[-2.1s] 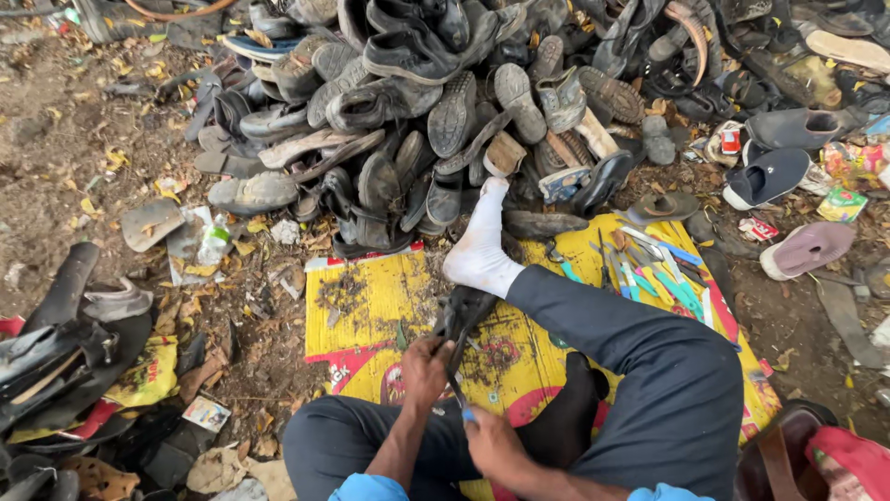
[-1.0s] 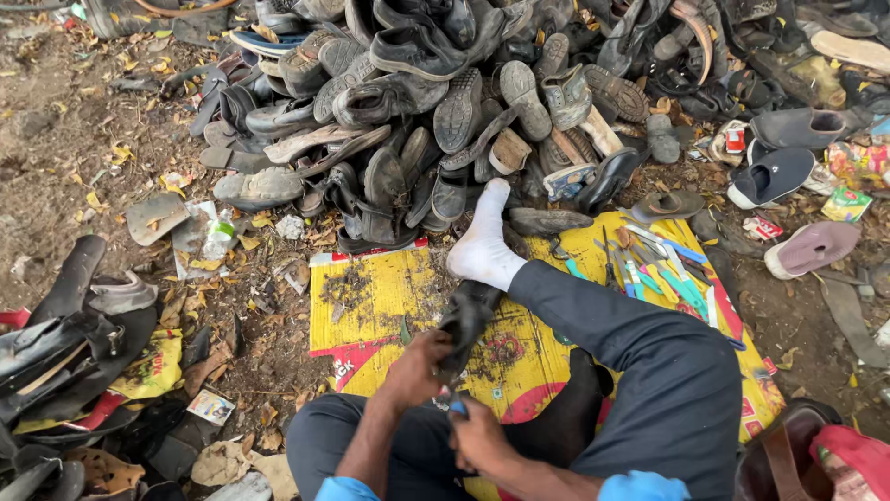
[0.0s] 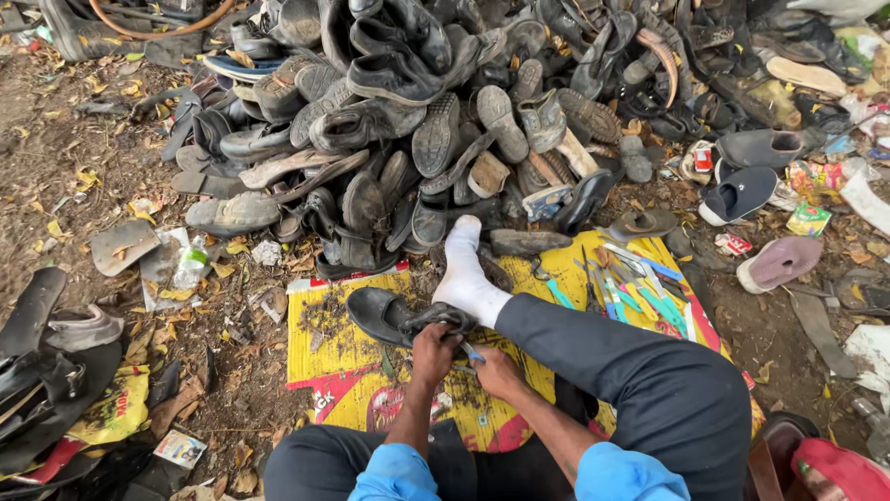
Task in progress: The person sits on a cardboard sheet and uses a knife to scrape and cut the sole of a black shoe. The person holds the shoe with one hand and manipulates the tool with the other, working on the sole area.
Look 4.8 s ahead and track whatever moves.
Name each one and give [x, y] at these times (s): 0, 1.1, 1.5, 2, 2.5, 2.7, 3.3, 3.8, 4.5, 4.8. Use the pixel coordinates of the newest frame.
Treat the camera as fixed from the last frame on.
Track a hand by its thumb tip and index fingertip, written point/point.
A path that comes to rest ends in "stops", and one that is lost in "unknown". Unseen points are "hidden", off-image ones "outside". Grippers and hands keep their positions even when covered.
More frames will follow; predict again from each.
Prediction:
blue-handled knife: [471, 352] [461, 379] [440, 400] [475, 375] [472, 358] [465, 365] [456, 384] [449, 409] [457, 368] [465, 358]
large black leather shoe: [403, 317] [398, 312] [385, 316] [401, 332] [419, 362] [416, 363] [412, 356] [416, 348] [434, 329] [435, 320]
left hand: [459, 335]/[455, 327] [436, 325]/[436, 323] [403, 317]/[400, 312] [432, 352]/[434, 344] [450, 340]/[446, 334] [447, 342]/[441, 338] [425, 339]/[419, 340] [407, 339]/[396, 331] [445, 369]/[437, 361] [454, 355]/[442, 353]
right hand: [472, 358]/[473, 353] [463, 397]/[464, 388] [449, 394]/[448, 385] [479, 397]/[478, 391] [475, 368]/[477, 365] [467, 373]/[467, 371] [462, 395]/[456, 384] [460, 427]/[459, 420] [459, 377]/[457, 382] [466, 365]/[466, 365]

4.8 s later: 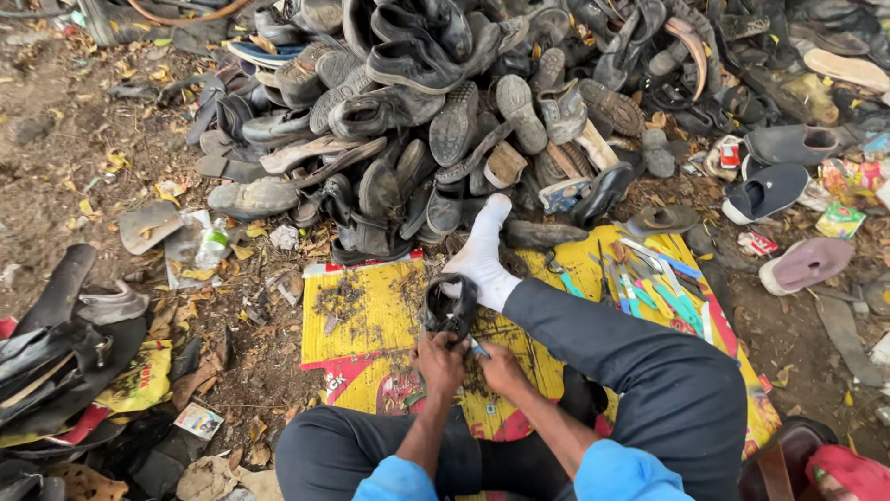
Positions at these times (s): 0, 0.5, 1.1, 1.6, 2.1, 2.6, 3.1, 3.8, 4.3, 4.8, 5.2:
blue-handled knife: [477, 348] [471, 408] [473, 419] [472, 381] [454, 332] [453, 347] [445, 371] [501, 354] [510, 338] [503, 340] [492, 360]
large black leather shoe: [449, 309] [454, 321] [410, 331] [400, 325] [418, 311] [407, 307] [400, 336] hidden hidden hidden hidden
large black shoe sole: hidden hidden [453, 332] [453, 332] [453, 332] [453, 332] [453, 332] [453, 332] [459, 334] outside hidden
worn black shoe: [363, 230] [363, 230] [363, 230] [363, 230] [363, 230] [363, 230] [363, 230] [363, 230] [363, 230] [363, 230] [366, 209]
left hand: [467, 344]/[454, 341] [461, 339]/[458, 339] [428, 335]/[417, 336] [419, 353]/[398, 352] [434, 349]/[397, 320] [432, 341]/[396, 320] [416, 347]/[378, 335] [378, 381]/[359, 385] [438, 341]/[445, 351] [197, 354]/[198, 344] [356, 229]/[349, 210]
right hand: [477, 355]/[478, 354] [471, 390]/[467, 385] [476, 438]/[476, 428] [489, 374]/[481, 375] [468, 338]/[461, 331] [471, 365]/[463, 353] [459, 376]/[452, 374] [501, 378]/[505, 371] [504, 364]/[511, 374] [491, 359]/[496, 361] [492, 366]/[496, 367]

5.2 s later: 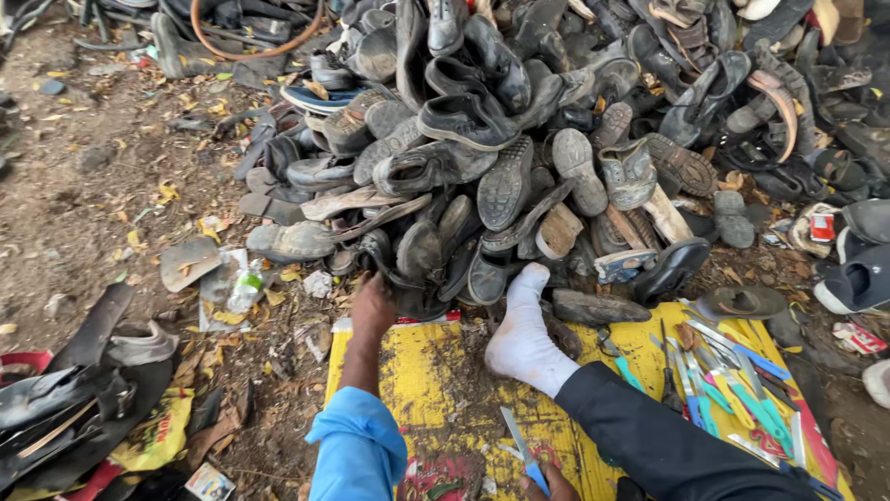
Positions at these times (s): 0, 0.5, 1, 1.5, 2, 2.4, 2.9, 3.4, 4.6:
blue-handled knife: [524, 451] [520, 431] [518, 434] [526, 440] [499, 402] [500, 406] [507, 420] [497, 446] [513, 460]
worn black shoe: [396, 278] [424, 404] [465, 410] [473, 395] [475, 389] [477, 395] [480, 399] [481, 401] [497, 411]
left hand: [385, 290]/[380, 269] [448, 397]/[439, 392] [438, 434]/[442, 415] [486, 417]/[480, 408] [487, 418]/[484, 404] [490, 417]/[485, 408] [487, 408]/[484, 403] [483, 406]/[480, 402] [505, 421]/[509, 413]
right hand: [524, 460]/[529, 460] [522, 463]/[528, 463] [536, 464]/[528, 466] [541, 471]/[541, 453] [521, 450]/[517, 412] [519, 454]/[515, 416] [523, 443]/[512, 428] [503, 455]/[499, 444] [513, 474]/[505, 475]

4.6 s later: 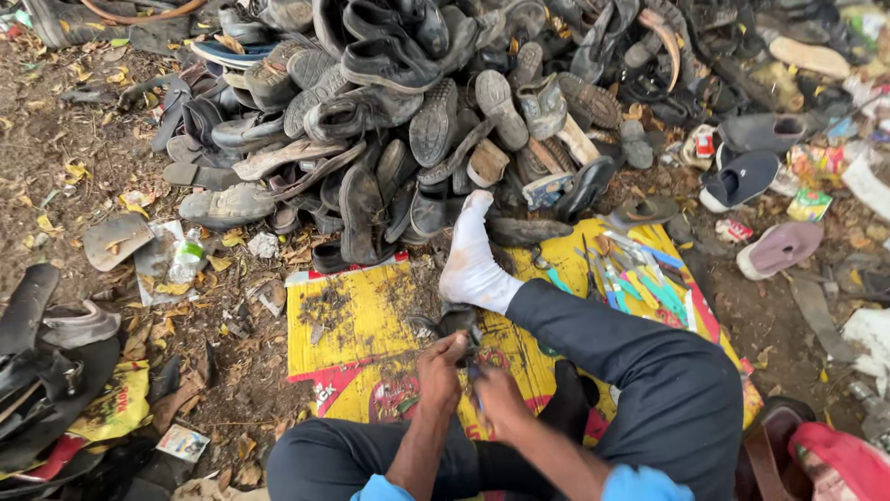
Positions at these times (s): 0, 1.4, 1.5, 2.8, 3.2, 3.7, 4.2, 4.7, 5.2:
blue-handled knife: [473, 373] [491, 387] [496, 385] [483, 359] [466, 362] [469, 399] [481, 335] [471, 350] [470, 401]
worn black shoe: [453, 330] [484, 337] [484, 335] [449, 336] [439, 327] [437, 335] [451, 316] [456, 327] [461, 335]
left hand: [461, 340]/[465, 334] [468, 365]/[479, 339] [472, 362]/[479, 346] [464, 327]/[459, 324] [448, 326]/[442, 325] [446, 335]/[442, 329] [463, 340]/[460, 341] [463, 347]/[463, 345] [459, 339]/[460, 338]
right hand: [474, 384]/[467, 387] [490, 405]/[487, 376] [495, 406]/[492, 379] [485, 373]/[482, 363] [471, 373]/[464, 356] [483, 413]/[475, 398] [491, 363]/[490, 343] [479, 370]/[475, 360] [471, 407]/[470, 397]

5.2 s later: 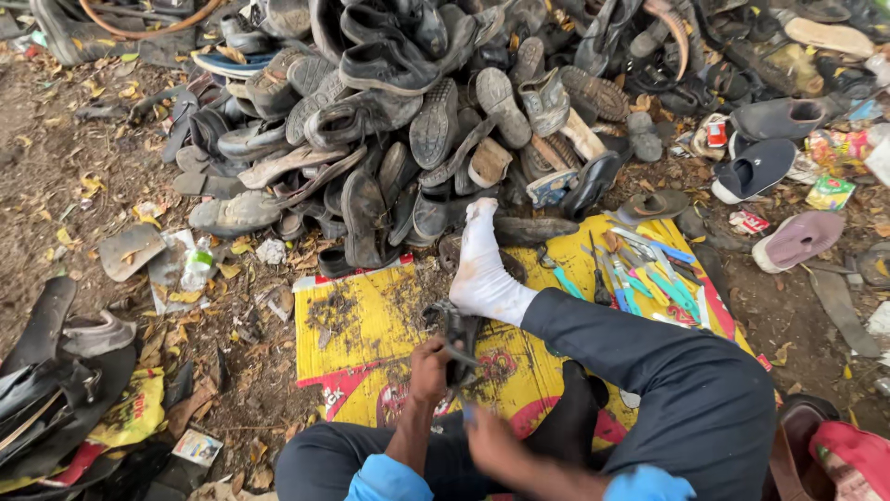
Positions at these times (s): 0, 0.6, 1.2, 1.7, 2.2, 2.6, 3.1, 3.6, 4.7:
blue-handled knife: [467, 408] [485, 388] [464, 377] [496, 402] [488, 374] [484, 372] [476, 372] [469, 366] [481, 339]
worn black shoe: [458, 341] [417, 339] [416, 355] [341, 433] [438, 336] [442, 344] [433, 347] hidden hidden
left hand: [455, 345]/[457, 343] [441, 344]/[433, 342] [428, 365]/[425, 368] [376, 429]/[368, 426] [442, 350]/[436, 344] [464, 371]/[440, 341] [426, 361]/[418, 349] [380, 385]/[391, 381] [279, 263]/[270, 264]
right hand: [468, 413]/[467, 403] [491, 417]/[490, 398] [482, 392]/[471, 381] [522, 420]/[507, 402] [506, 387]/[492, 369] [492, 378]/[483, 364] [501, 398]/[491, 372] [488, 390]/[481, 365] [491, 357]/[485, 339]

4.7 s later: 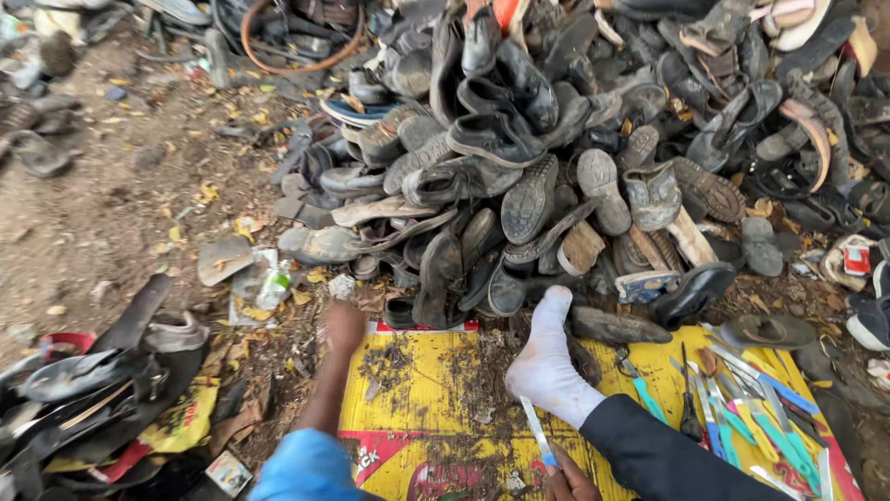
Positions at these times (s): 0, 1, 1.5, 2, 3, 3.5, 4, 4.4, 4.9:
blue-handled knife: [538, 433] [539, 445] [540, 449] [530, 452] [519, 444] [509, 431] [493, 423] [492, 449] [515, 476]
small black shoe: [399, 312] [477, 410] [481, 397] [485, 408] [503, 405] [502, 404] [503, 403] [501, 406] [512, 419]
left hand: [353, 304]/[346, 302] [466, 438]/[463, 428] [481, 427]/[483, 421] [489, 436]/[487, 434] [497, 418]/[490, 412] [493, 414]/[484, 409] [492, 414]/[482, 413] [487, 413]/[481, 414] [517, 438]/[520, 440]
right hand: [545, 458]/[541, 433] [548, 485]/[548, 460] [552, 484]/[554, 461] [541, 486]/[547, 467] [529, 474]/[533, 451] [516, 462]/[517, 457] [501, 450]/[504, 453] [504, 456]/[505, 453] [516, 499]/[514, 490]

